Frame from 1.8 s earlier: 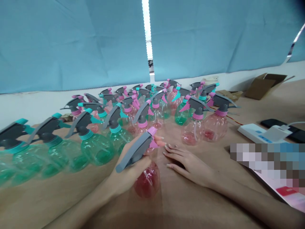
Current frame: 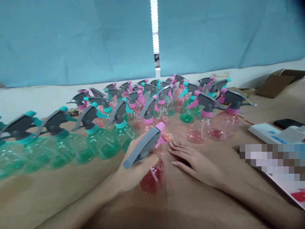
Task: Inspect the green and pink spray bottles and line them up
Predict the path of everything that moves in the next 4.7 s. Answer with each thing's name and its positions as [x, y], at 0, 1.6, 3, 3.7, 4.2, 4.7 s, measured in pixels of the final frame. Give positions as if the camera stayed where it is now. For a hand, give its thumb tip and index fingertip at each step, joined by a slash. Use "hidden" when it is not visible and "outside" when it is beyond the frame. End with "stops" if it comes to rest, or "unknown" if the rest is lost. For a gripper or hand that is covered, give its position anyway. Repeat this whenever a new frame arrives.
pink spray bottle with grey head: hidden [150, 160] hidden [162, 163] stops

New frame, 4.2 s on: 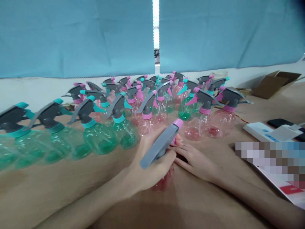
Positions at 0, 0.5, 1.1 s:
left hand: [170, 151]/[182, 147] [169, 151]/[176, 147] [170, 148]/[173, 143]

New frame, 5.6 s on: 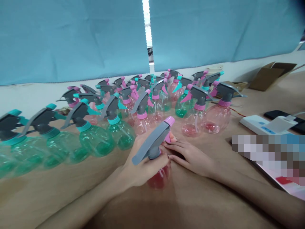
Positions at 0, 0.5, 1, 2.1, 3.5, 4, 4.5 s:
pink spray bottle with grey head: [196, 114] [196, 114] [196, 114] [196, 114] [197, 115] [208, 128] [204, 155]
right hand: [170, 158]/[162, 146] [170, 158]/[163, 150] [177, 177]/[169, 135] [169, 131]/[174, 122] [196, 117]/[201, 105] [198, 137]/[203, 118] [192, 179]/[193, 147]

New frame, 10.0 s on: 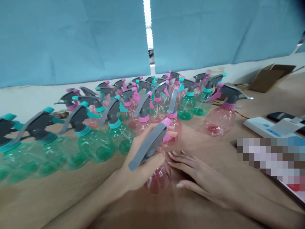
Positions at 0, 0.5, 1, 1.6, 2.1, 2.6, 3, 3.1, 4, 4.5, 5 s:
right hand: [177, 186]/[168, 162] [178, 187]/[168, 162] [178, 187]/[169, 163] [178, 187]/[169, 164] [178, 186]/[169, 165] [178, 187]/[169, 164] [179, 187]/[169, 164] [179, 187]/[169, 164] [179, 187]/[169, 163] [179, 191]/[169, 162] [177, 197]/[171, 156]

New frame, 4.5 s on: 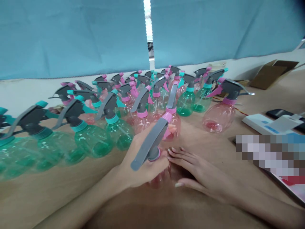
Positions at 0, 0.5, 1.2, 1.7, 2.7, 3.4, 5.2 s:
pink spray bottle with grey head: hidden [159, 157] [200, 158] [209, 131] [196, 112] stops
pink spray bottle with grey head: [223, 109] [223, 109] [223, 109] [223, 109] [223, 109] [239, 105] hidden
right hand: [176, 186]/[167, 158] [174, 192]/[168, 152] unknown

